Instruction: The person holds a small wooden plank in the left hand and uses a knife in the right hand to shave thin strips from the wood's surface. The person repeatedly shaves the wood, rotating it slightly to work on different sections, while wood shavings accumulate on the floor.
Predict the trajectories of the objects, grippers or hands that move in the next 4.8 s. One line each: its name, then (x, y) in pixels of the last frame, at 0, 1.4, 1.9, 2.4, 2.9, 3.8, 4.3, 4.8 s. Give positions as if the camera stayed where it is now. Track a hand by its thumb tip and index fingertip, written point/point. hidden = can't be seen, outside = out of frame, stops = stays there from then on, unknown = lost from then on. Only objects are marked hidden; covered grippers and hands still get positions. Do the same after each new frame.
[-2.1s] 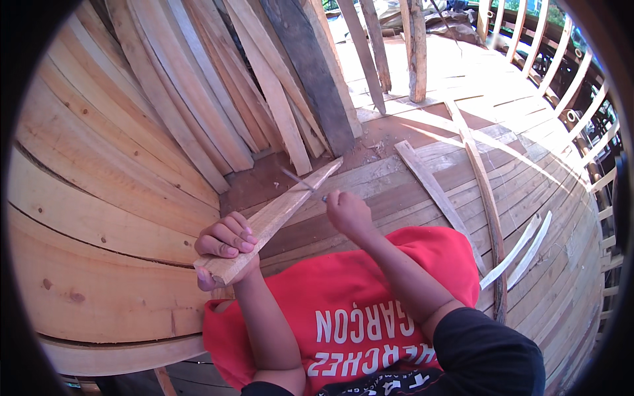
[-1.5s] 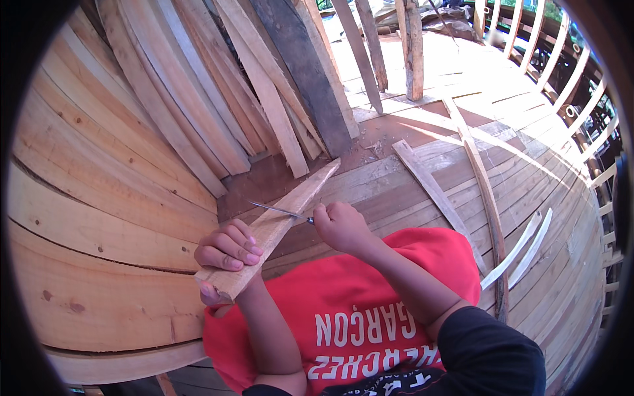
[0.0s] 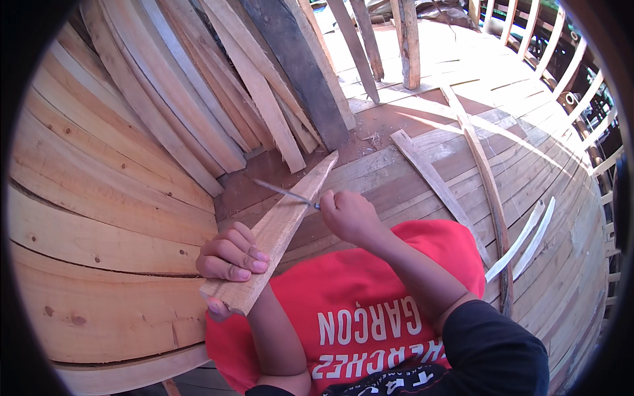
knife with dark handle: (300, 198) (291, 205) (291, 203) (289, 209) (285, 215) (290, 204) (316, 180) (304, 188)
left hand: (212, 310)/(246, 275) (197, 295)/(230, 269) (195, 295)/(230, 268) (198, 295)/(232, 270) (196, 296)/(231, 270) (201, 299)/(236, 270) (202, 294)/(236, 268) (204, 301)/(239, 273)
right hand: (334, 193)/(340, 214) (317, 198)/(321, 216) (318, 200)/(323, 223) (317, 201)/(324, 226) (318, 204)/(325, 231) (320, 199)/(327, 223) (338, 185)/(340, 207) (335, 186)/(339, 208)

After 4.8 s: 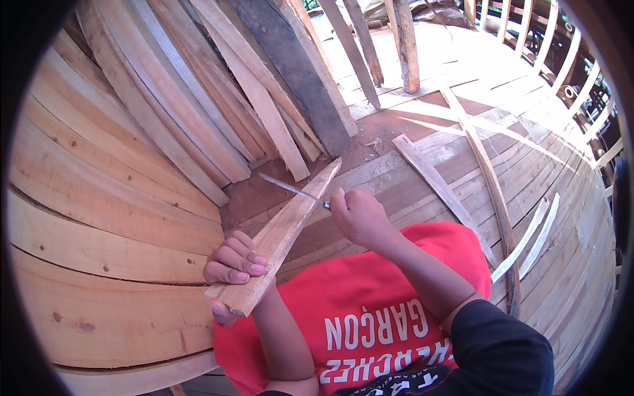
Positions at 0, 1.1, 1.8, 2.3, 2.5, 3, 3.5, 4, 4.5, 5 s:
tapered wooden plank: (282, 232) (282, 225) (285, 226) (283, 228) (283, 228) (295, 226) (281, 226) (281, 227) stops
knife with dark handle: (308, 196) (303, 213) (299, 213) (324, 189) (297, 212) (343, 183) (293, 212) (299, 209) (297, 210) (301, 205)
left hand: (211, 307)/(245, 279) (199, 296)/(231, 274) (210, 302)/(243, 277) (207, 303)/(241, 274) (209, 306)/(243, 278) (218, 307)/(254, 278) (204, 300)/(236, 277) (203, 296)/(238, 274) (198, 296)/(234, 271) (204, 296)/(239, 272)
right hand: (338, 193)/(343, 214) (329, 204)/(337, 229) (327, 204)/(336, 225) (347, 187)/(352, 206) (325, 207)/(333, 228) (356, 183)/(359, 198) (319, 204)/(325, 227) (323, 199)/(329, 221) stops

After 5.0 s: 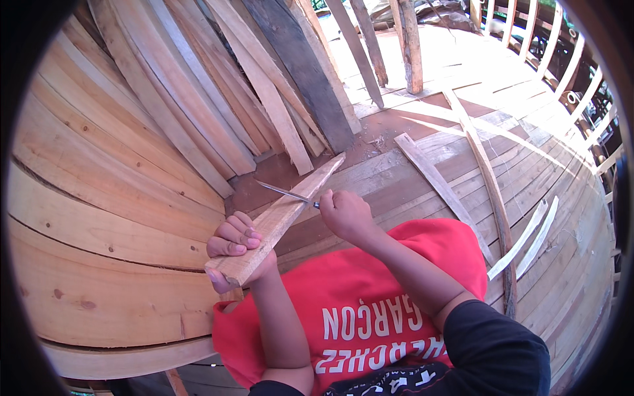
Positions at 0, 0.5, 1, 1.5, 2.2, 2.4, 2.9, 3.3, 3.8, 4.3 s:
knife with dark handle: (301, 198) (298, 206) (311, 191) (318, 188) (298, 203) (324, 186) (320, 186) (320, 186) (308, 198) (305, 196)
left hand: (207, 276)/(240, 255) (209, 278)/(243, 256) (209, 278)/(243, 258) (206, 278)/(241, 257) (212, 288)/(249, 261) (208, 281)/(243, 257) (205, 281)/(241, 258) (205, 280)/(240, 257) (201, 278)/(234, 257) (222, 289)/(257, 263)
right hand: (325, 195)/(330, 216) (329, 195)/(336, 216) (335, 192)/(337, 208) (336, 188)/(339, 207) (328, 194)/(332, 214) (340, 186)/(342, 206) (338, 186)/(340, 206) (335, 189)/(337, 208) stops

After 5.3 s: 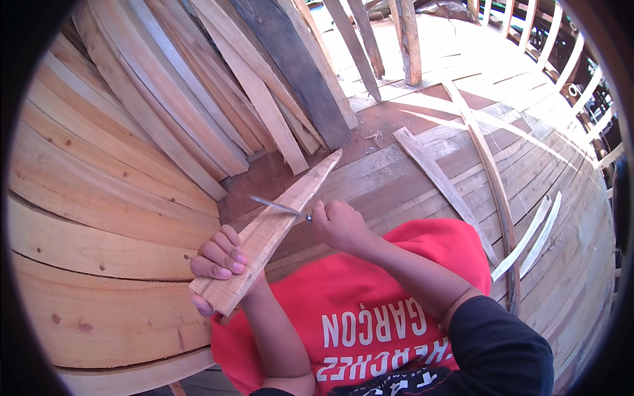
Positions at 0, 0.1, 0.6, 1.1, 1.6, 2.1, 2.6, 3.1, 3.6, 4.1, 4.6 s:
tapered wooden plank: (271, 226) (274, 224) (271, 225) (277, 230) (269, 232) (258, 227) (265, 226) (263, 223) (260, 224) (269, 226) (271, 224)
knife with dark handle: (294, 212) (318, 189) (316, 189) (312, 190) (305, 200) (285, 217) (287, 213) (338, 175) (296, 207) (283, 220) (280, 220)
left hand: (192, 301)/(226, 277) (193, 301)/(228, 276) (192, 302)/(226, 276) (206, 316)/(242, 281) (199, 310)/(233, 281) (179, 292)/(210, 272) (188, 293)/(219, 272) (184, 286)/(217, 268) (183, 287)/(214, 268) (194, 290)/(227, 268) (197, 291)/(232, 265)
right hand: (323, 199)/(329, 219) (336, 183)/(339, 204) (335, 190)/(340, 208) (332, 188)/(336, 206) (325, 197)/(330, 217) (311, 212)/(320, 234) (313, 203)/(319, 228) (352, 178)/(354, 195) (318, 196)/(325, 218) (310, 205)/(319, 226) (313, 207)/(321, 230)

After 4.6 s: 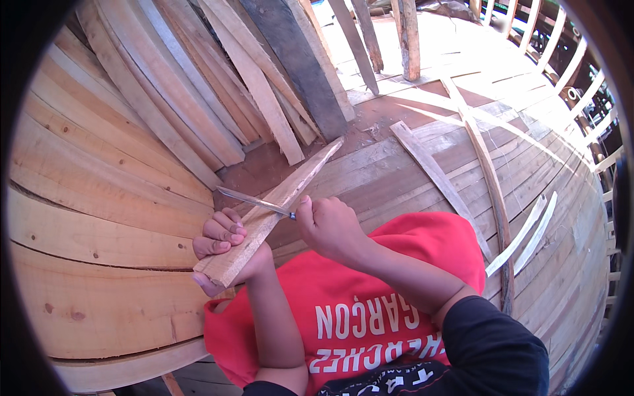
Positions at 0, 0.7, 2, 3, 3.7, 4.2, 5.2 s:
knife with dark handle: (274, 209) (283, 207) (283, 199) (285, 194) (296, 187) (296, 189) (294, 197)
left hand: (190, 278)/(226, 252) (191, 281)/(224, 252) (186, 277)/(219, 251) (191, 278)/(223, 253) (190, 277)/(221, 250) (192, 275)/(223, 248) (204, 283)/(241, 251)
right hand: (308, 195)/(315, 219) (314, 194)/(322, 218) (305, 201)/(319, 202) (306, 195)/(327, 212) (313, 195)/(331, 211) (311, 196)/(329, 205) (322, 187)/(331, 209)

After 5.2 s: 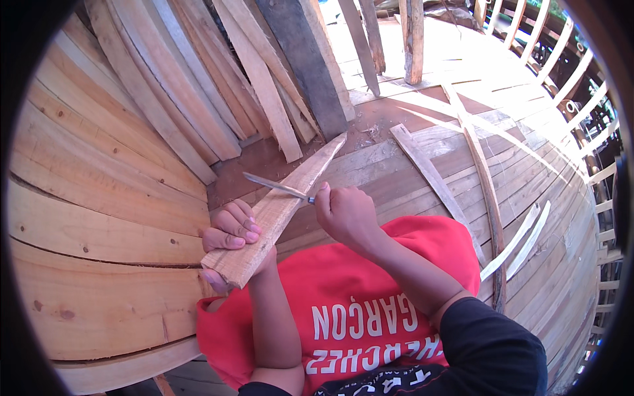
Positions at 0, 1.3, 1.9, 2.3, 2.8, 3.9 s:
tapered wooden plank: (277, 208) (283, 199) (275, 200) (273, 199) (292, 185) (304, 186)
knife with dark handle: (295, 193) (342, 163) (281, 207) (280, 200) (304, 177) (306, 175)
left hand: (204, 281)/(242, 248) (199, 276)/(237, 245) (194, 273)/(229, 242) (186, 266)/(223, 239) (187, 256)/(220, 216) (223, 266)/(257, 246)
right hand: (325, 184)/(332, 207) (355, 165)/(357, 186) (314, 193)/(319, 220) (310, 193)/(316, 217) (331, 170)/(336, 198) (333, 175)/(341, 201)

